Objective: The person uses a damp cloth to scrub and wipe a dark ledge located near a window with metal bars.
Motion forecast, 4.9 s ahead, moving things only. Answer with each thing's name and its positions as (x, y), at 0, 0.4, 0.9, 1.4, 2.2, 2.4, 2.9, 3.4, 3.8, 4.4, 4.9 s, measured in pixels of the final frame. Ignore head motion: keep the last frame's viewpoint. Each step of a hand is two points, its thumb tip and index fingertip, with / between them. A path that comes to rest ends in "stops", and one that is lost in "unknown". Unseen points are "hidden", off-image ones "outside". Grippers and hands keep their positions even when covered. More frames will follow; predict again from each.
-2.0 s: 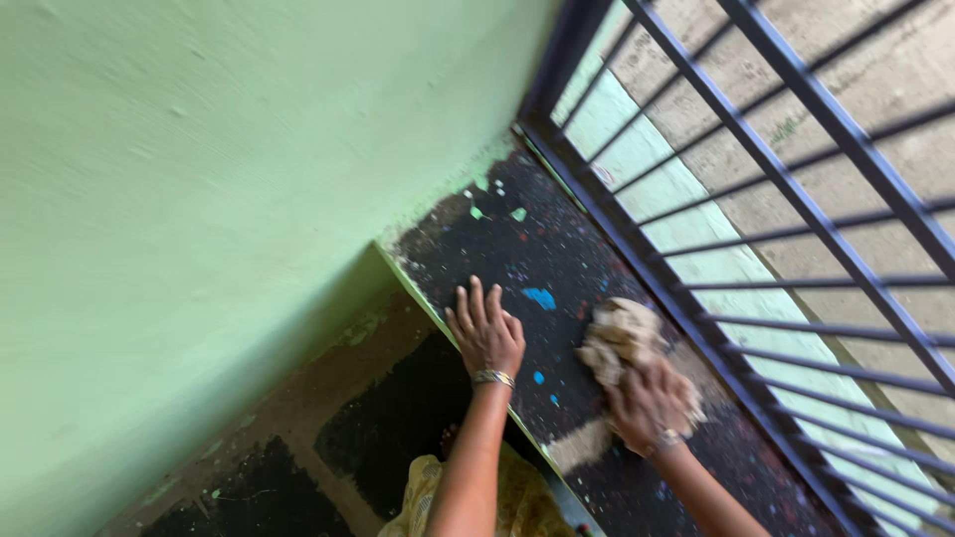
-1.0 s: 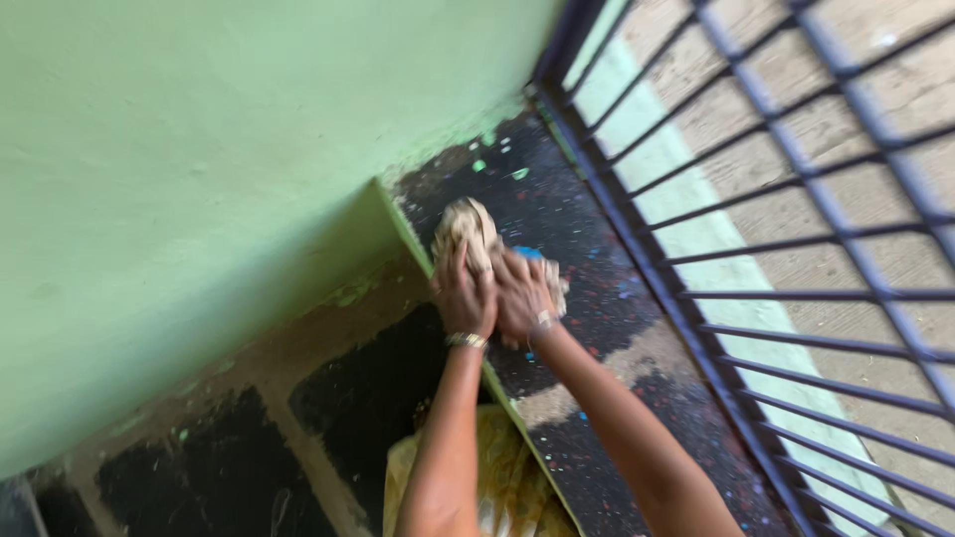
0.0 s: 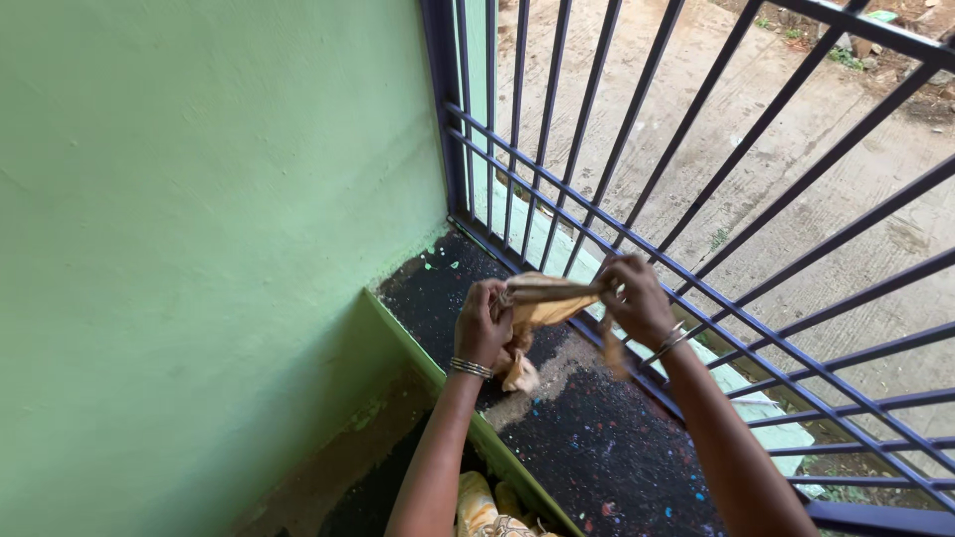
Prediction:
beige cleaning cloth: (543, 309) (506, 336) (507, 342) (447, 264) (442, 247) (475, 276) (595, 389) (667, 469) (534, 401) (421, 278) (422, 265)
left hand: (514, 299)/(501, 288) (479, 355)/(471, 339) (492, 361)/(472, 317) (451, 275)/(428, 253) (445, 259)/(423, 238) (471, 301)/(456, 279) (597, 424)/(595, 395) (625, 493)/(640, 468) (503, 415)/(501, 393) (411, 295)/(397, 280) (413, 289)/(392, 274)
right hand: (597, 291)/(596, 286) (579, 343)/(579, 345) (494, 363)/(519, 335) (456, 269)/(457, 256) (451, 257)/(450, 239) (484, 293)/(484, 270) (624, 434)/(631, 410) (661, 510)/(686, 483) (529, 447)/(536, 421) (421, 308)/(421, 280) (420, 292)/(420, 271)

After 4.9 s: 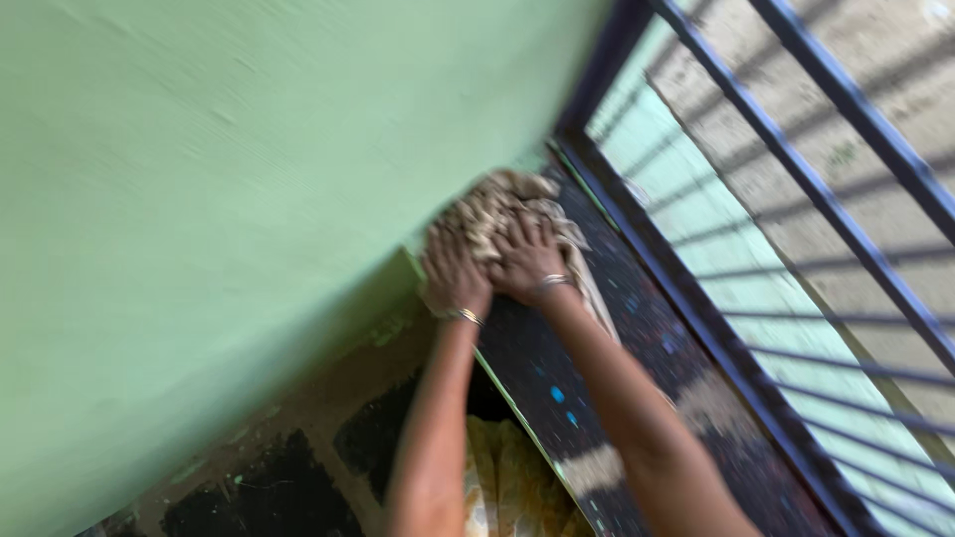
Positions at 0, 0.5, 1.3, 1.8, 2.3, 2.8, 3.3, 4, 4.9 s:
beige cleaning cloth: (500, 227) (614, 380) outside (592, 396) (598, 302) (591, 313) (629, 440) (714, 520) (671, 439)
left hand: (482, 259)/(455, 229) (587, 407)/(579, 365) outside (533, 383)/(539, 369) (556, 351)/(557, 309) (551, 344)/(548, 312) (588, 460)/(595, 441) (655, 529)/(661, 486) (629, 466)/(605, 451)
right hand: (493, 274)/(496, 235) (636, 449)/(646, 410) outside (566, 452)/(570, 410) (578, 344)/(582, 312) (570, 353)/(578, 326) (625, 527)/(628, 486) (806, 519)/(792, 496) (758, 484)/(740, 466)

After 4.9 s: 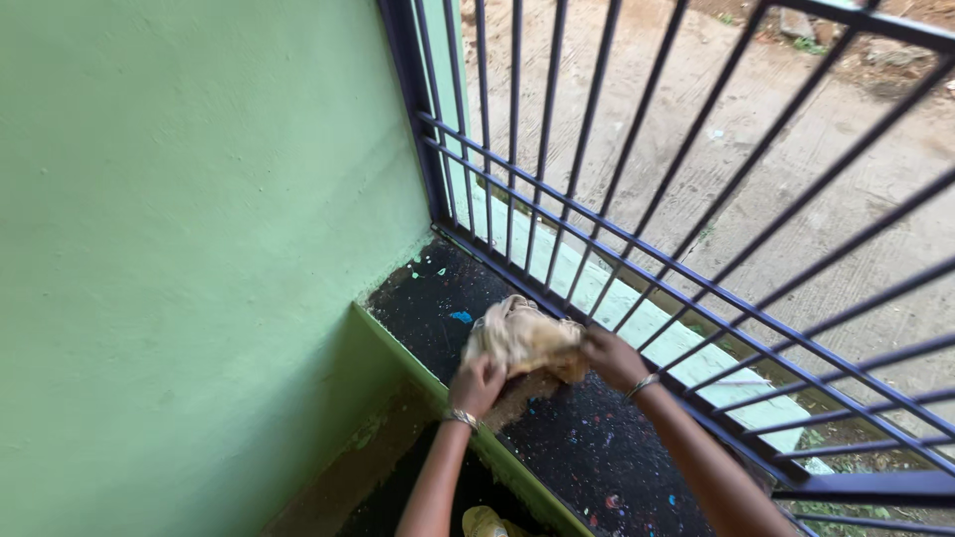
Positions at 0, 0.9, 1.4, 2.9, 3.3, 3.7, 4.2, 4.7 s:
beige cleaning cloth: (525, 340) (469, 289) (441, 252) (403, 282) (526, 329) (666, 453) outside (560, 429)
left hand: (504, 363)/(494, 368) (447, 309)/(430, 294) (449, 302)/(425, 288) (448, 311)/(406, 292) (504, 356)/(490, 326) (646, 472)/(638, 431) (667, 510)/(666, 501) (499, 385)/(489, 383)
right hand: (581, 346)/(577, 348) (445, 318)/(442, 288) (413, 268)/(412, 247) (406, 308)/(395, 287) (543, 367)/(543, 330) (681, 503)/(693, 469) outside (514, 462)/(524, 420)

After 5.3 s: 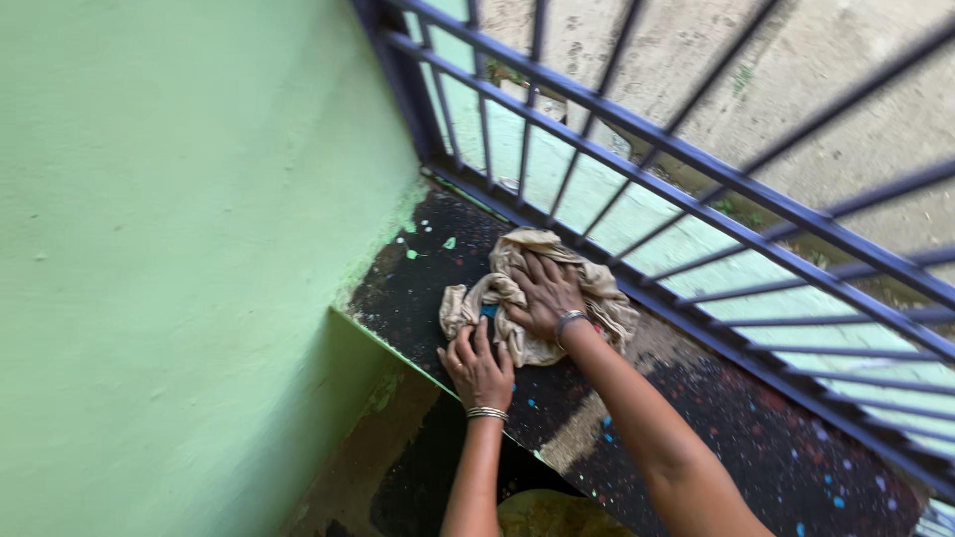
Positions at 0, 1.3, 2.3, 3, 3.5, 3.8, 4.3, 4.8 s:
beige cleaning cloth: (545, 295) (493, 267) (565, 328) (433, 209) (586, 371) (517, 326) (393, 283) (549, 278)
left hand: (502, 343)/(481, 320) (493, 336)/(477, 319) (514, 330)/(476, 309) (500, 322)/(461, 303) (494, 338)/(456, 319) (497, 339)/(452, 319) (490, 337)/(437, 322) (524, 337)/(490, 307)
right hand: (508, 311)/(513, 269) (516, 273)/(514, 232) (554, 376)/(537, 337) (412, 234)/(401, 200) (591, 425)/(573, 399) (513, 364)/(489, 342) (387, 316)/(372, 299) (547, 319)/(539, 278)

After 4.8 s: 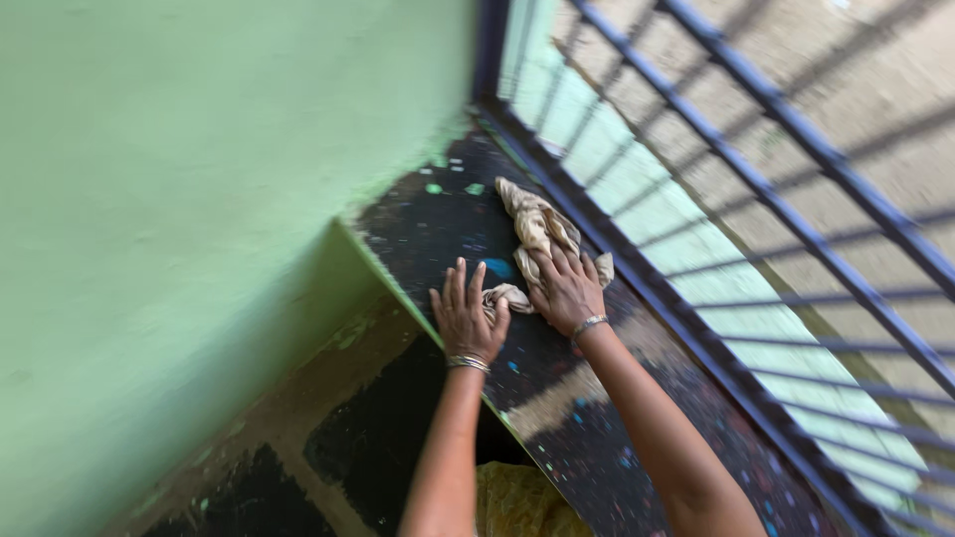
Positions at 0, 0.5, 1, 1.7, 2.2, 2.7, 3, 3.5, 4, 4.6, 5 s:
beige cleaning cloth: (543, 251) (714, 441) outside (636, 471) (676, 453) (716, 505) outside outside (616, 445) (630, 457) (618, 391)
left hand: (505, 299)/(479, 262) (662, 468)/(672, 428) (674, 525)/(679, 527) (590, 404)/(587, 391) (625, 408)/(607, 392) (661, 517)/(667, 461) outside (636, 508)/(646, 500) (554, 374)/(553, 368) (551, 415)/(552, 388) (493, 303)/(468, 279)
right hand: (531, 289)/(534, 248) (699, 483)/(717, 453) outside (648, 483)/(635, 455) (751, 475)/(761, 466) outside/(723, 507) outside outside (633, 431)/(634, 415) (684, 485)/(677, 446) (568, 417)/(563, 374)

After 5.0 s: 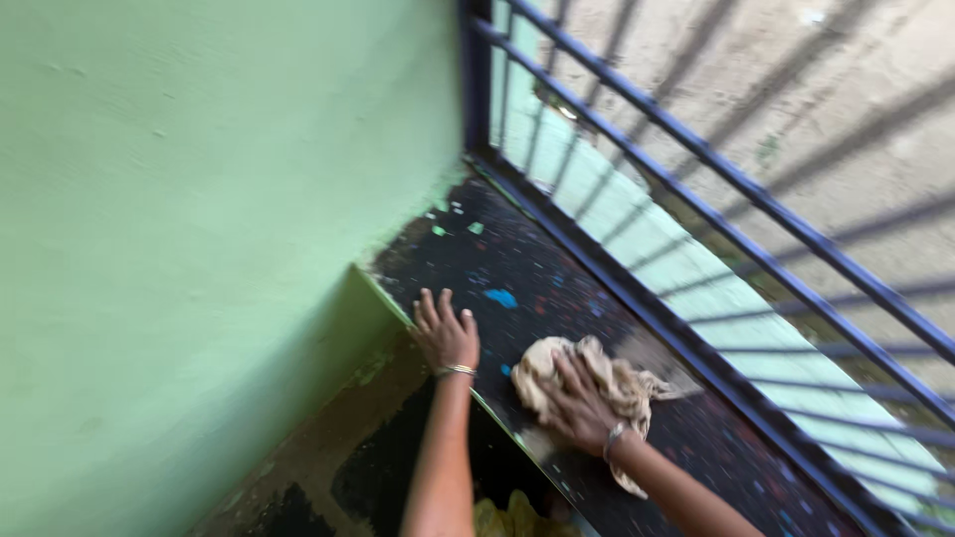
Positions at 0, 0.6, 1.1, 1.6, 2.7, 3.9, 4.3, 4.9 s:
beige cleaning cloth: (586, 388) (495, 194) (527, 315) (547, 318) (553, 269) (491, 217) (487, 285) (603, 416)
left hand: (467, 311)/(443, 290) (470, 293)/(448, 275) (449, 305)/(430, 284) (466, 300)/(440, 278) (475, 296)/(444, 276) (487, 298)/(460, 273) (449, 306)/(412, 285) (563, 387)/(555, 376)
right hand: (541, 415)/(535, 374) (444, 208)/(445, 172) (500, 373)/(499, 336) (522, 366)/(506, 352) (528, 306)/(531, 278) (442, 236)/(437, 213) (467, 350)/(455, 314) (614, 455)/(607, 442)

